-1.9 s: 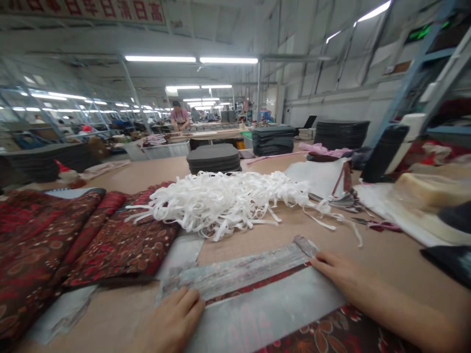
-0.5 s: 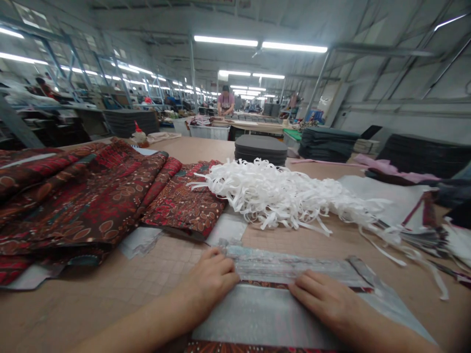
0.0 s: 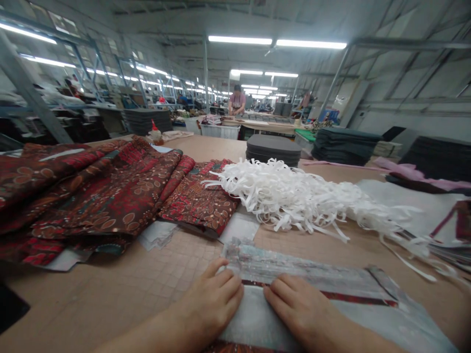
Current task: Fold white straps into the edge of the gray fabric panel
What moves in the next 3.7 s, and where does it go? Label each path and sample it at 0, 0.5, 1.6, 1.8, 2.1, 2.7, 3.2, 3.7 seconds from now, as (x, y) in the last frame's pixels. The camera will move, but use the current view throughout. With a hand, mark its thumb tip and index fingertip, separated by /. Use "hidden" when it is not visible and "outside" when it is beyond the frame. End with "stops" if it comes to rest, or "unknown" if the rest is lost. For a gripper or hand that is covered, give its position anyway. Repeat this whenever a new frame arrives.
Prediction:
gray fabric panel with red patterned section: (313, 306) (304, 298) (305, 303) (300, 309) (299, 308) (302, 307) (309, 308) (316, 312)
left hand: (240, 299)/(245, 295) (230, 293)/(235, 292) (227, 288)/(225, 283) (228, 286)/(226, 287) (225, 282)/(226, 275) (231, 287)/(237, 282) (231, 292)/(240, 282) unknown
right hand: (272, 307)/(263, 302) (240, 291)/(239, 295) (266, 293)/(260, 294) (256, 277)/(244, 278) (241, 272)/(236, 279) (234, 268)/(231, 270) (274, 303)/(261, 295) (398, 298)/(385, 300)

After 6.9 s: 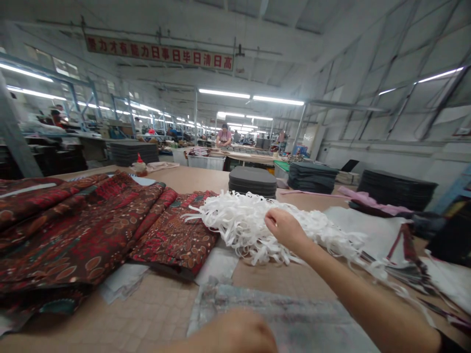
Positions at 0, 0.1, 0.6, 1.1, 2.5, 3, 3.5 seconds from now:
gray fabric panel with red patterned section: (283, 324) (283, 324) (283, 324) (283, 324) (276, 352) outside outside
white strap: hidden hidden (384, 204) (326, 256) (268, 334) (270, 333) (275, 334)
left hand: outside/(281, 350) (253, 259)/(262, 252) (238, 229)/(242, 212) (316, 259)/(325, 240) (202, 333)/(207, 333) (196, 336)/(205, 331) (203, 341)/(212, 340)
right hand: (268, 218)/(266, 223) (271, 221)/(268, 224) (405, 193)/(400, 194) (332, 241)/(322, 243) unknown

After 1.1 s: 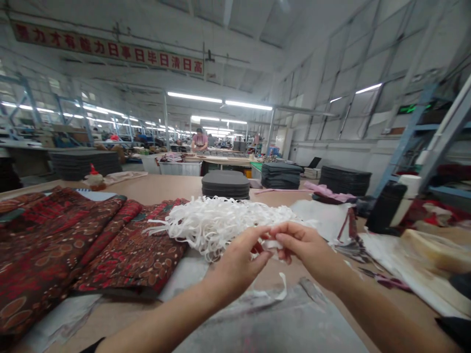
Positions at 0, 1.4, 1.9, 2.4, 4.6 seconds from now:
gray fabric panel with red patterned section: (261, 329) (243, 349) (242, 352) outside outside
white strap: (274, 247) (233, 333) (235, 332) (240, 331) (284, 322)
left hand: (267, 252)/(273, 233) outside/(169, 352) outside/(166, 350) outside unknown

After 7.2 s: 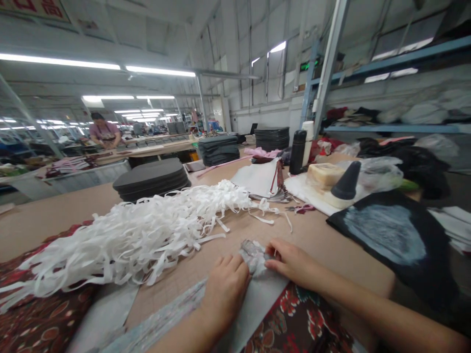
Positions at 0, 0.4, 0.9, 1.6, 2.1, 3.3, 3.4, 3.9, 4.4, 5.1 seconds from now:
gray fabric panel with red patterned section: (239, 312) (240, 312) (238, 311) (228, 318) (215, 327) (202, 337) (202, 338) (207, 337) (199, 350) outside
left hand: (247, 273)/(245, 278) (245, 275)/(247, 273) (249, 269)/(249, 271) (233, 286)/(238, 288) (225, 287)/(228, 293) (210, 308)/(214, 311) (210, 315)/(215, 312) outside/(189, 337) outside outside
right hand: (269, 263)/(270, 259) (263, 261)/(259, 249) (267, 251)/(260, 244) (263, 269)/(253, 272) (251, 271)/(247, 276) (226, 290)/(228, 292) (225, 293)/(228, 295) (253, 279)/(249, 283) (224, 315)/(219, 326) (223, 311)/(210, 326)

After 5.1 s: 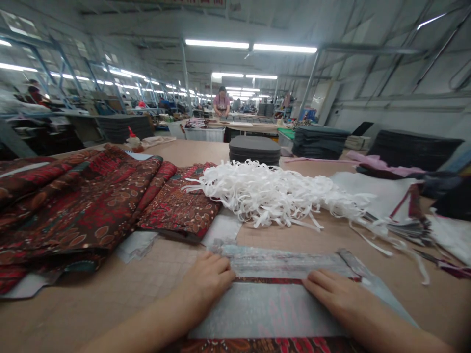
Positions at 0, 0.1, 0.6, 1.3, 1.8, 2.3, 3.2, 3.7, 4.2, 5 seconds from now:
gray fabric panel with red patterned section: (280, 299) (281, 298) (282, 293) (275, 289) (275, 289) (278, 293) (277, 293) (274, 298) (272, 297) (276, 296)
left hand: (233, 279)/(233, 283) (233, 281)/(231, 284) (215, 294)/(219, 291) (214, 296)/(215, 293) (215, 297)/(215, 295) (211, 291)/(214, 296) (208, 285)/(209, 286) (207, 283)/(205, 281) (205, 283)/(210, 284) (211, 287)/(214, 287)
right hand: (318, 291)/(302, 291) (308, 286)/(294, 290) (251, 285)/(246, 292) (226, 290)/(220, 289) (225, 298)/(218, 294) (272, 288)/(260, 293) (242, 280)/(238, 282) (227, 294)/(222, 298) (228, 269)/(215, 266) (218, 266)/(215, 274)

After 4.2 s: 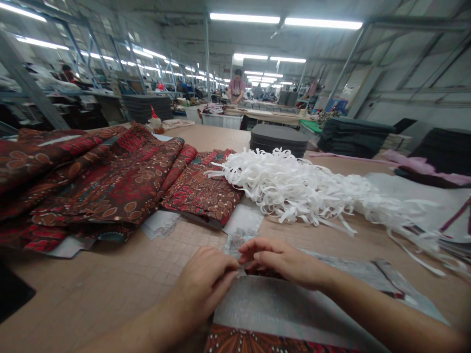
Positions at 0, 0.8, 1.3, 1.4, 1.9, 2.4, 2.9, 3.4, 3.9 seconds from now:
gray fabric panel with red patterned section: (309, 302) (309, 300) (308, 300) (310, 302) (311, 302) (347, 304) (358, 312) stops
left hand: (232, 274)/(238, 275) (236, 277)/(237, 277) (232, 278)/(237, 274) (234, 277)/(237, 276) (235, 278)/(251, 275) (379, 304)/(382, 309) (402, 301)/(400, 298) stops
right hand: (255, 262)/(241, 257) (241, 257)/(238, 264) (242, 253)/(236, 257) (244, 251)/(237, 255) (302, 296)/(299, 299) (428, 312)/(402, 303) (422, 298)/(411, 298) (413, 290)/(408, 291) (408, 291)/(405, 286)

